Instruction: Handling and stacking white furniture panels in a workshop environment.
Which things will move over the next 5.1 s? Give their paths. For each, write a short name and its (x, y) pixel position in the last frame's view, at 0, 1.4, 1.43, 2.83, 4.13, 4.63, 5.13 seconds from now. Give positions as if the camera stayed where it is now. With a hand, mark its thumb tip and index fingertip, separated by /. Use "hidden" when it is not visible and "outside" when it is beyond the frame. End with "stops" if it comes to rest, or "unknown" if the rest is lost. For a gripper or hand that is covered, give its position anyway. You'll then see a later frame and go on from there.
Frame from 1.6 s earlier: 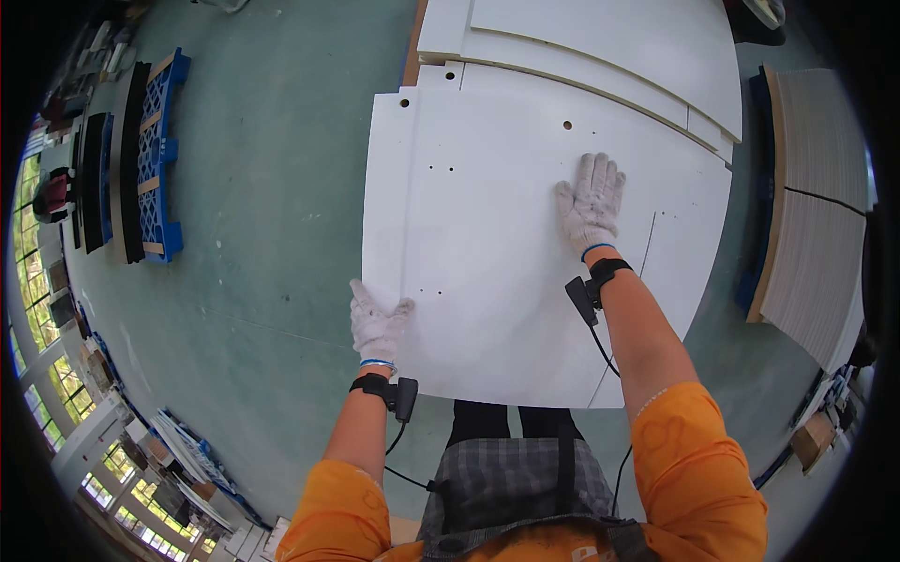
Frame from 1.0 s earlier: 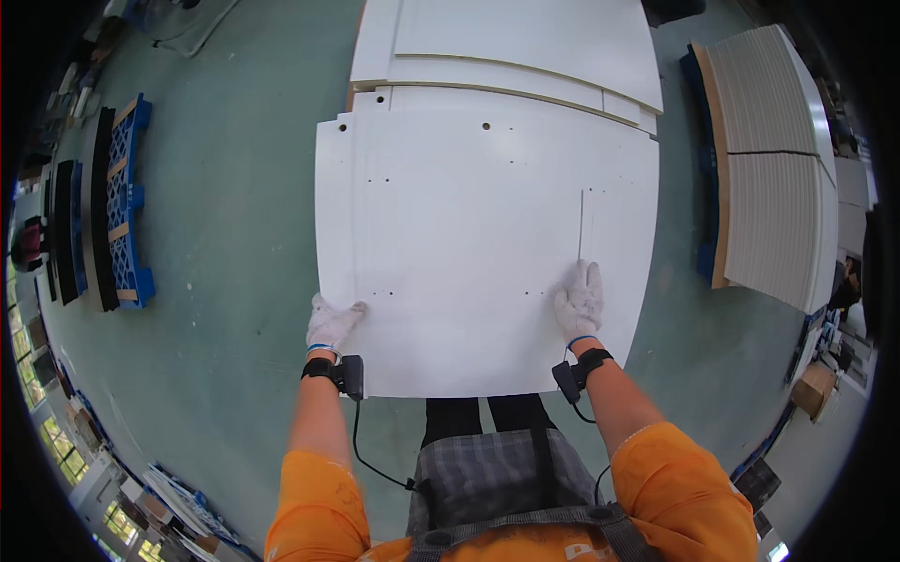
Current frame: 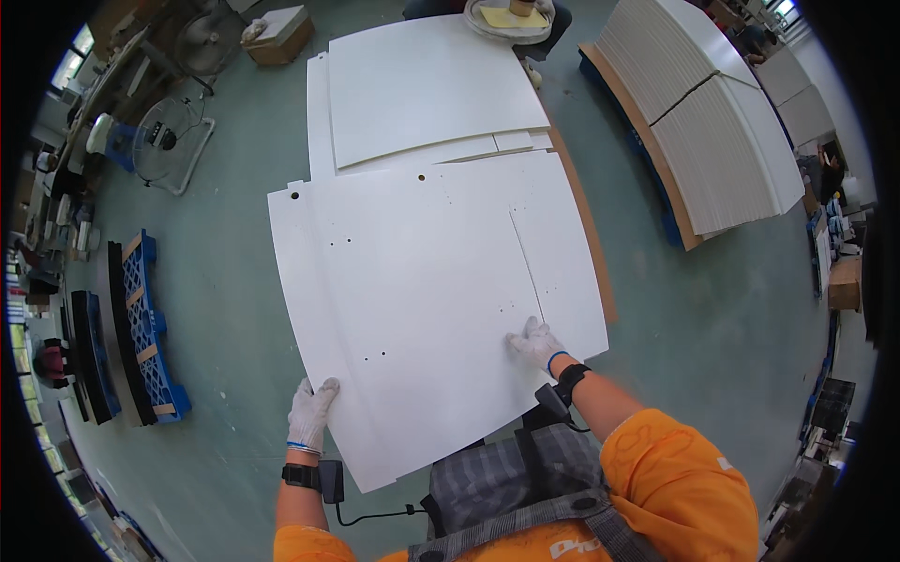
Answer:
large white furniture panel: (429, 302) (725, 268) (720, 265) (687, 268) (773, 282) (750, 269) (727, 218)
left hand: (334, 379)/(326, 378) (780, 335)/(784, 285) (776, 338)/(778, 287) (630, 389)/(621, 380) (778, 336)/(737, 278) (765, 386)/(717, 371) (784, 372)/(718, 376)
right hand: (511, 337)/(536, 319) (775, 383)/(761, 340) (774, 380)/(761, 339) (793, 367)/(780, 332) (783, 392)/(737, 337) (764, 236)/(703, 205) (634, 14)/(606, 36)

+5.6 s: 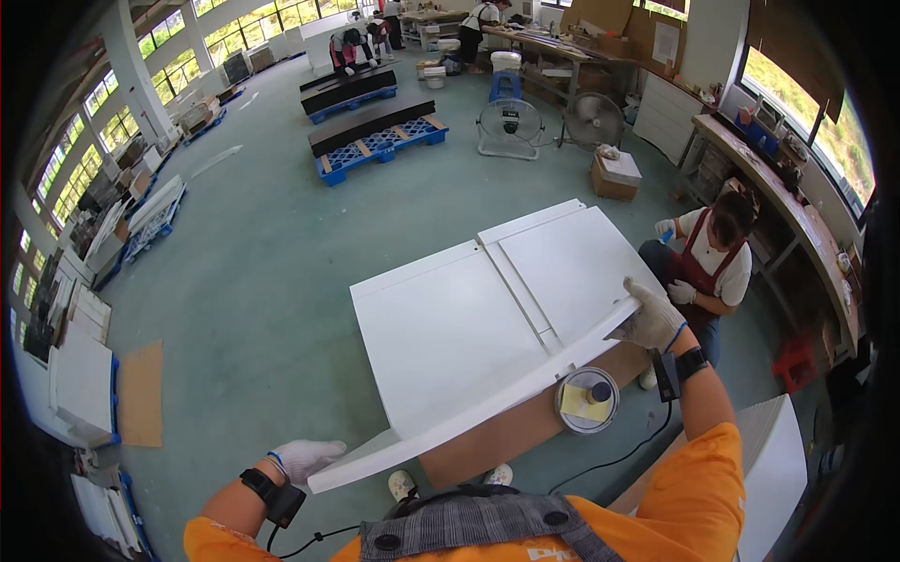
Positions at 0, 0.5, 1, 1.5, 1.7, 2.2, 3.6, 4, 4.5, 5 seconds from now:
large white furniture panel: (485, 407) (506, 426) (493, 445) (465, 439) (453, 445) (443, 471) outside outside outside outside
left hand: (341, 445)/(350, 457) (369, 482)/(378, 493) (364, 488)/(371, 505) (347, 477)/(347, 487) (332, 476)/(337, 486) (277, 447)/(297, 452) (659, 539)/(653, 532) (703, 531)/(692, 525) (711, 531)/(703, 522) (715, 540)/(719, 529)
right hand: (633, 276)/(613, 293) (627, 339)/(623, 345) (614, 394)/(625, 404) (595, 445)/(599, 458) (584, 471)/(586, 483) (544, 560)/(544, 558) outside outside outside outside

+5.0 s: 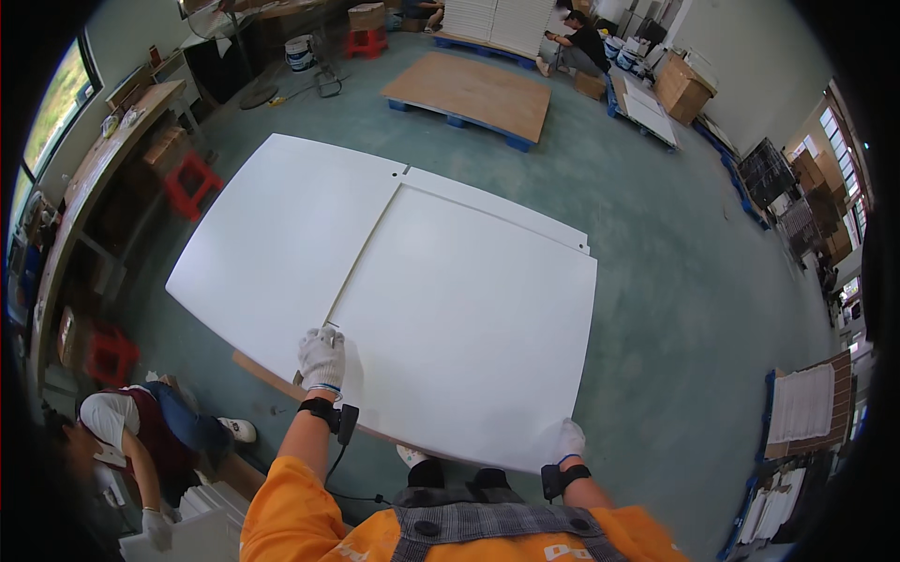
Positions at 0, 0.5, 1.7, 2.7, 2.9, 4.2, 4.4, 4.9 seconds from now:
large white furniture panel: (461, 323) (451, 324) (453, 319) (450, 320) (456, 319) (437, 308) stops
left hand: (343, 342)/(329, 338) (354, 395)/(340, 404) (343, 381)/(329, 397) (334, 376)/(304, 361) (337, 379)/(309, 362) (355, 553)/(354, 554) (363, 558)/(361, 556) (346, 551)/(341, 552)
right hand: (568, 418)/(565, 421) (563, 417)/(559, 421) (555, 412)/(560, 419) (561, 402)/(566, 408) (565, 402)/(571, 407) (453, 377)/(455, 349) (469, 364)/(472, 336) (479, 338)/(488, 308)

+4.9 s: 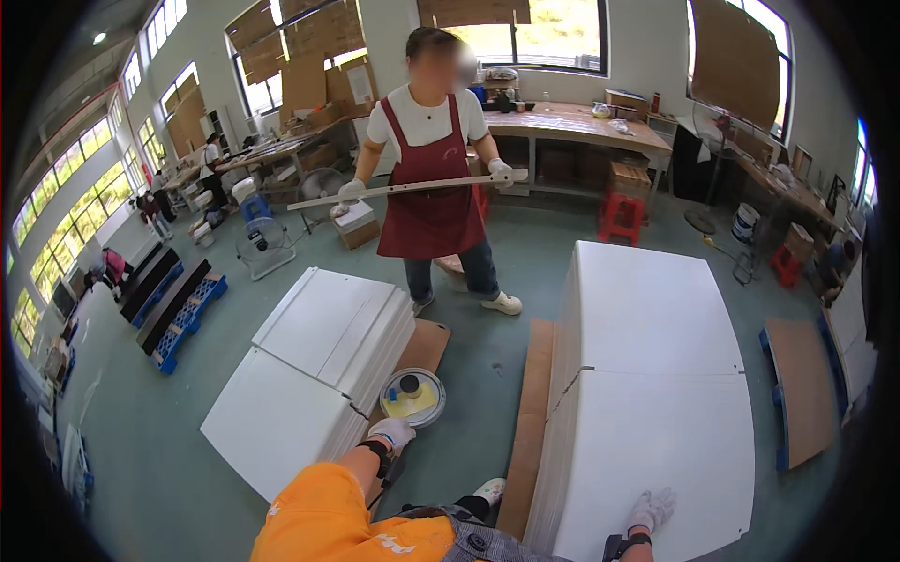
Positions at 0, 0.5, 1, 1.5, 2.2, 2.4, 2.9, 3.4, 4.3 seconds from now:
left hand: (412, 433)/(404, 429) (566, 427)/(568, 410) (598, 484)/(616, 473) unknown
right hand: (647, 496)/(671, 490) (643, 493)/(663, 491) (638, 498)/(660, 493) stops

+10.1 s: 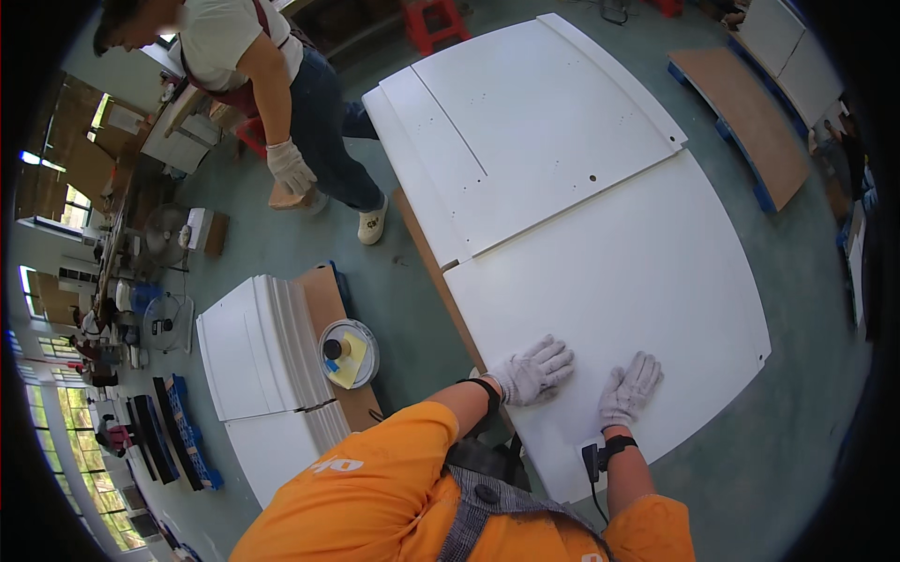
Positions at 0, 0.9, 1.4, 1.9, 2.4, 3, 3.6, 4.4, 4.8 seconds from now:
left hand: (553, 391)/(569, 366) (386, 470)/(377, 466) (393, 505)/(394, 497) outside/(373, 559) outside outside (344, 552)/(347, 547) (319, 529)/(320, 527) (340, 542)/(334, 533)
right hand: (620, 372)/(643, 355) (619, 355)/(645, 334) (611, 374)/(630, 356) (538, 421)/(550, 409) (442, 473)/(441, 465) (403, 453)/(415, 449) (384, 470)/(401, 463) (408, 466)/(418, 463) (382, 464)/(396, 461)

